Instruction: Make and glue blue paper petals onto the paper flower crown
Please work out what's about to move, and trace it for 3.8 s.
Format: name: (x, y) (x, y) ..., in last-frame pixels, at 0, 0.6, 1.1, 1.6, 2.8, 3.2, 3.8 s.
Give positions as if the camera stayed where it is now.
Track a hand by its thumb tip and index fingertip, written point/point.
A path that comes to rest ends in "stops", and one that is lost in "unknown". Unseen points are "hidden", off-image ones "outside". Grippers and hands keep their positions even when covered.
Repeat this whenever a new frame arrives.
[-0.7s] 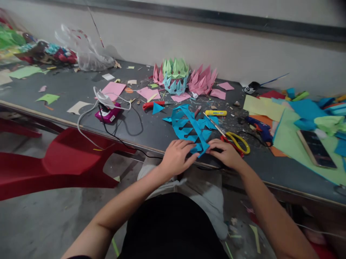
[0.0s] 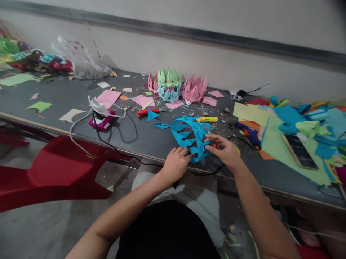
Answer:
blue paper crown: (190, 137) (183, 128) (192, 137) (188, 137) (186, 135) (204, 137) (201, 147)
left hand: (189, 159)/(194, 156) (187, 137)/(185, 131) (190, 158)/(194, 157) (187, 164)/(188, 160) (174, 135)/(163, 124) (181, 137)/(180, 133) (177, 138)/(177, 136)
right hand: (206, 147)/(205, 137) (200, 142)/(193, 144) (199, 157)/(198, 148) (199, 156)/(201, 155) (199, 154)/(198, 142) unknown

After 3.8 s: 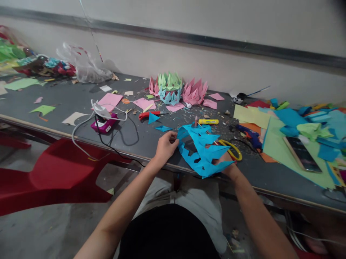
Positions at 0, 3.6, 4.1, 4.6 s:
blue paper crown: (202, 150) (207, 163) (209, 168) (210, 170)
left hand: (178, 140)/(178, 138) (183, 151)/(180, 147) (184, 151)/(184, 144) (183, 152)/(186, 147)

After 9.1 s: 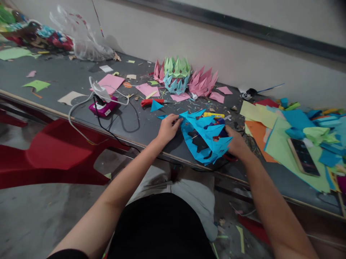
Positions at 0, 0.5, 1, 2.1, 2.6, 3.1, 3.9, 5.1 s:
dark blue glue gun: (217, 131) (204, 135) (203, 132) (206, 133) (209, 131) (211, 130) (211, 139) (217, 137)
right hand: (214, 138)/(214, 129) (208, 140)/(205, 133) (208, 138)/(207, 137) (209, 140)/(206, 130) (215, 140)/(209, 129) (220, 138)/(215, 128) (216, 144)/(213, 136) (224, 142)/(220, 135)

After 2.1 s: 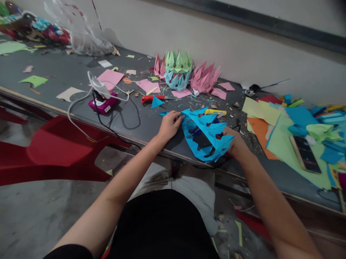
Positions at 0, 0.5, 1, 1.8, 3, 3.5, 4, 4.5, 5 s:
blue paper crown: (206, 135) (206, 134) (206, 134) (206, 135) (206, 135) (206, 135) (203, 134) (199, 142) (174, 150)
dark blue glue gun: (208, 129) (211, 128) (213, 127) (213, 135) (219, 133) (237, 128) (266, 128) (264, 134) (264, 134)
left hand: (184, 116)/(181, 124) (183, 116)/(179, 123) (183, 116)/(180, 123) (183, 116)/(182, 122) (184, 116)/(180, 123) (184, 116)/(182, 123) (182, 115)/(180, 122) (175, 120)/(175, 126) (154, 124)/(158, 127)
right hand: (211, 137)/(207, 126) (216, 137)/(211, 126) (222, 135)/(217, 125) (218, 141)/(215, 133) (226, 138)/(222, 132) (228, 135)/(235, 127) (261, 130)/(260, 135) (236, 107)/(236, 107) (159, 114)/(159, 113)

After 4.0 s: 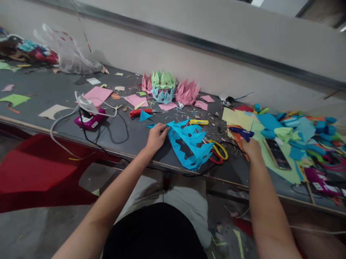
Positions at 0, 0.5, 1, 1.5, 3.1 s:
blue paper crown: (189, 145) (186, 152) (163, 162) (162, 163) (193, 146)
left hand: (169, 128)/(168, 134) (163, 133)/(163, 138) (142, 138)/(146, 141) (143, 138)/(146, 142) (172, 128)/(173, 133)
right hand: (240, 137)/(240, 141) (216, 118)/(216, 118) (148, 127)/(148, 127) (152, 129)/(152, 127) (187, 147)/(184, 145)

